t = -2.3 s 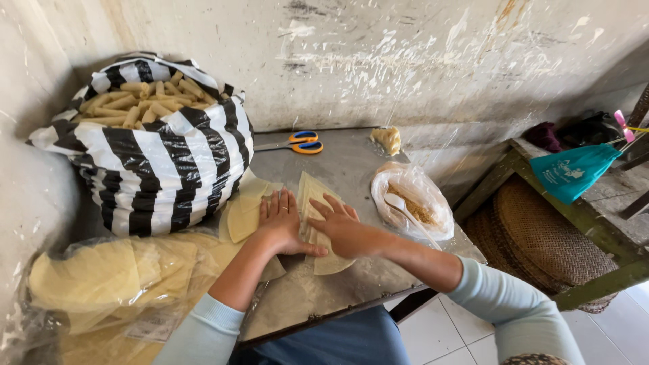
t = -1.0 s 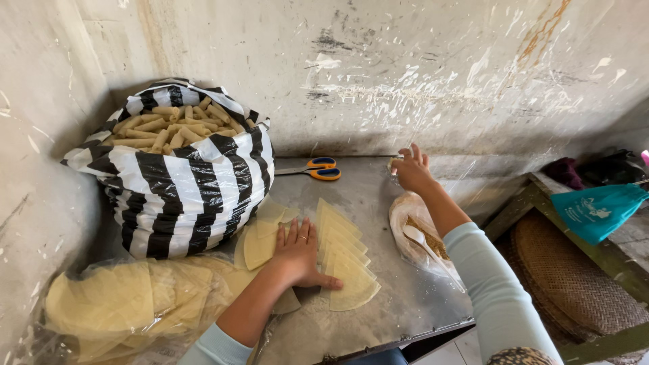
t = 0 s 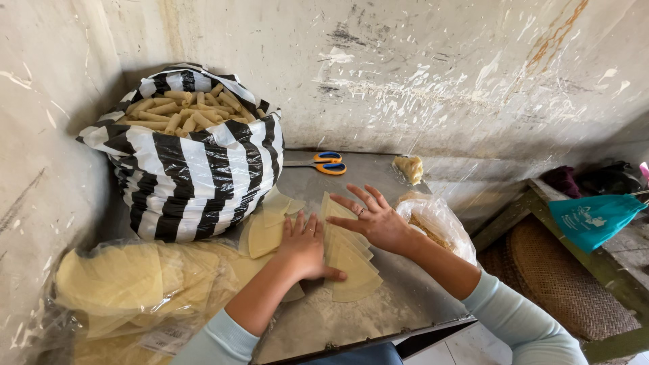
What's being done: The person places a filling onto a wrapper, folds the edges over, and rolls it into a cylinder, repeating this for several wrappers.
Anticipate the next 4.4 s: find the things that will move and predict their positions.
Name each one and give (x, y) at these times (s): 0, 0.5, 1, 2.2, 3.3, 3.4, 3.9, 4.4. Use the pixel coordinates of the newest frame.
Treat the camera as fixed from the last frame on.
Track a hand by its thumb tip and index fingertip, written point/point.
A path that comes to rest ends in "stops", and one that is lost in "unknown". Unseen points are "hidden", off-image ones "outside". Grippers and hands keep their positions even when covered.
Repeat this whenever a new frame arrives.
left hand: (343, 282)/(317, 218) (344, 280)/(318, 219) (344, 278)/(317, 219) (345, 280)/(319, 221) (344, 281)/(317, 221) (345, 280)/(318, 221) (345, 272)/(327, 220) (342, 276)/(331, 226)
right hand: (364, 222)/(329, 220) (358, 197)/(323, 192) (376, 228)/(335, 225) (372, 218)/(344, 204) (383, 301)/(382, 280) (402, 290)/(400, 274) (477, 262)/(473, 238) (446, 214)/(452, 198)

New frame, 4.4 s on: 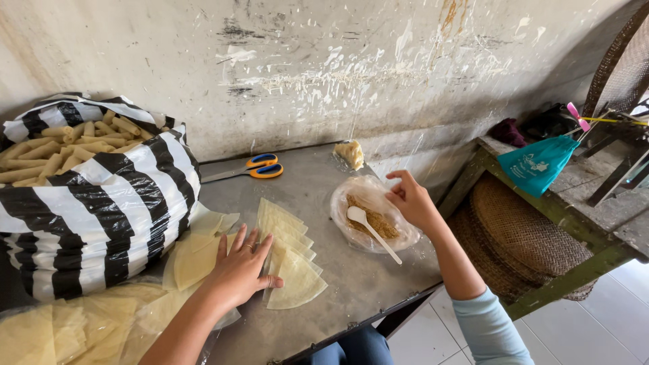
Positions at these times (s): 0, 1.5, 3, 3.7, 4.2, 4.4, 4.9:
white plastic spoon: (372, 231) (372, 231) (366, 229) (373, 214) (369, 219) (370, 218) (375, 226)
left hand: (284, 286)/(267, 234) (282, 272)/(270, 229) (288, 304)/(264, 286) (292, 286)/(272, 277) (291, 285)/(277, 276) (288, 282)/(275, 273) (283, 281)/(271, 269)
right hand: (386, 195)/(389, 176) (394, 184)/(393, 176) (379, 262)/(373, 248) (391, 228)/(389, 218) (380, 237)/(378, 222) (384, 234)/(380, 224) (390, 232)/(388, 227)

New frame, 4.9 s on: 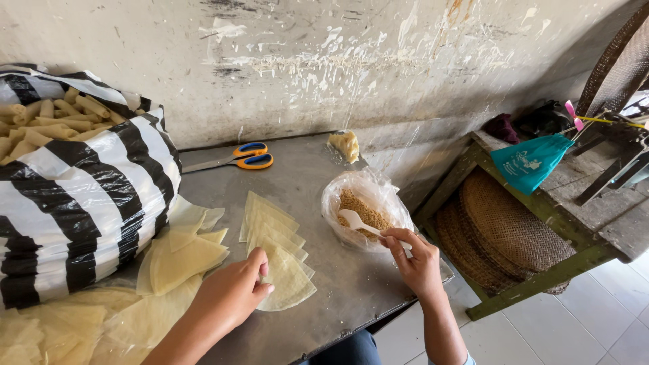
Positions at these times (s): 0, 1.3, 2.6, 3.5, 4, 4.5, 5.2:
white plastic spoon: (371, 229) (383, 225) (318, 291) (377, 229) stops
left hand: (270, 287)/(258, 274) (264, 304)/(252, 283) (261, 310)/(255, 282) (264, 319)/(267, 285) (266, 326)/(267, 297) (270, 314)/(266, 308) (271, 291)/(265, 283)
right hand: (388, 238)/(385, 232) (410, 227)/(402, 223) (361, 311)/(349, 302) (388, 262)/(385, 250) (301, 302)/(314, 287) (284, 320)/(287, 302) (283, 289)/(285, 280)

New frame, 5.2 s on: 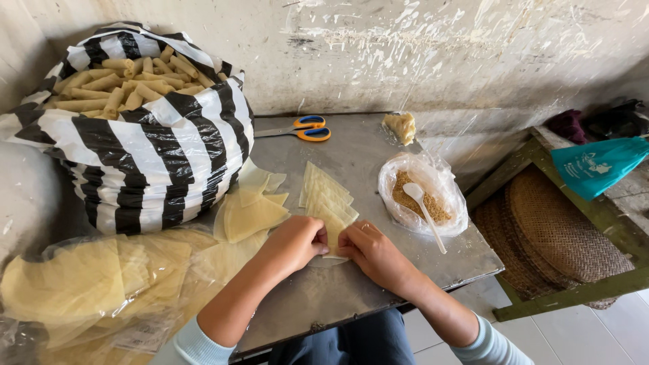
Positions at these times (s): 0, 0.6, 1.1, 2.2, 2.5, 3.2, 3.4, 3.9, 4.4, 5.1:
triangular pastry wrapper: (333, 241) (332, 239) (332, 244) (331, 236) (335, 230) (263, 76) hidden hidden hidden hidden
left hand: (327, 250)/(321, 243) (328, 249)/(316, 246) (325, 251)/(319, 248) (313, 218)/(314, 202) (329, 242)/(326, 223) (250, 93)/(245, 81) (225, 73)/(224, 40) (362, 187)/(356, 178) (359, 280)/(360, 249) (350, 312)/(351, 278)
right hand: (340, 249)/(343, 242) (342, 246)/(350, 240) (341, 254)/(342, 246) (351, 239)/(332, 209) (373, 206)/(340, 172) (386, 177)/(394, 155) (383, 181)/(392, 156) (396, 179)/(398, 167) (459, 248)/(448, 232) (438, 230)/(441, 221)

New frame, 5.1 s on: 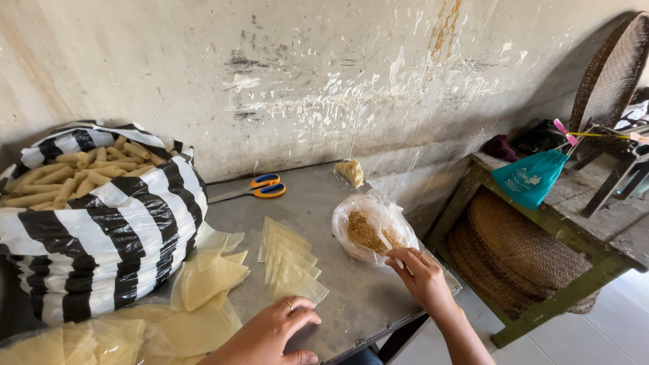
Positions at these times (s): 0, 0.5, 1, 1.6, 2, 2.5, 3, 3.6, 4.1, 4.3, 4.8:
white plastic spoon: (386, 243) (391, 243) (386, 246) (399, 245) (351, 276) (333, 296) (345, 277) (365, 240) stops
triangular pastry wrapper: (300, 286) (300, 286) (300, 292) (299, 300) (302, 302) (302, 301) (302, 302) (304, 300) (300, 305) (301, 301) (297, 299)
left hand: (315, 361)/(314, 324) (309, 325)/(301, 313) (283, 306)/(268, 301) (283, 312)/(273, 296) (281, 310)/(273, 291) (278, 310)/(274, 290) (277, 312)/(276, 290) (295, 334)/(288, 298) (287, 333)/(284, 312) (288, 328)/(286, 316) (290, 316)/(283, 310)
right hand: (389, 261)/(390, 252) (406, 254)/(404, 246) (396, 254)/(395, 248) (419, 251)/(414, 248) (388, 272)/(377, 273) (370, 294)/(360, 291) (388, 272)/(373, 271) (384, 267)/(388, 248) (312, 309)/(321, 297) (310, 304)/(317, 278) (299, 333)/(294, 284)

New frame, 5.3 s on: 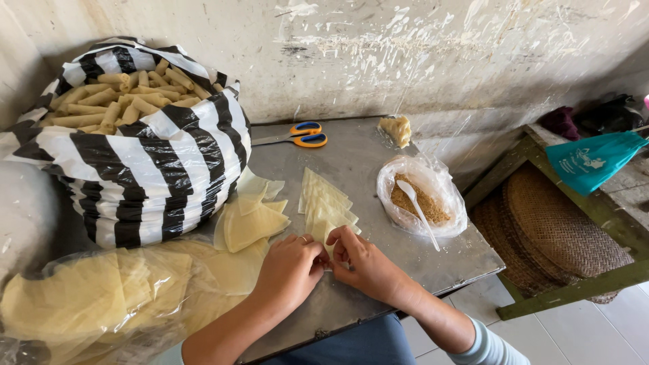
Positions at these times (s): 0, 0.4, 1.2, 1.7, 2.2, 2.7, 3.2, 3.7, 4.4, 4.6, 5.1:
white plastic spoon: (419, 209) (419, 209) (419, 209) (419, 209) (419, 209) (419, 209) (419, 209) (419, 209) (419, 209) (421, 212) (439, 220)
triangular pastry wrapper: (330, 255) (332, 254) (331, 254) (335, 269) (331, 257) (326, 240) (361, 190) (142, 137) hidden hidden hidden
triangular pastry wrapper: hidden hidden hidden hidden hidden (334, 230) (334, 230) (349, 255) (349, 249) stops
left hand: (321, 266)/(321, 261) (318, 271)/(318, 271) (314, 270)/(318, 269) (332, 288)/(319, 284) (320, 233)/(310, 217) (310, 248)/(312, 230) (331, 273)/(326, 247) (335, 290)/(335, 272) (334, 290)/(333, 269) stops
right hand: (333, 267)/(332, 243) (337, 268)/(337, 261) (338, 275)/(341, 263) (344, 273)/(344, 268) (354, 266)/(332, 235) (343, 230)/(330, 201) (370, 201)/(373, 185) (230, 102)/(228, 74) (432, 254)/(418, 227) (416, 241)/(417, 222) (450, 231)/(448, 225)

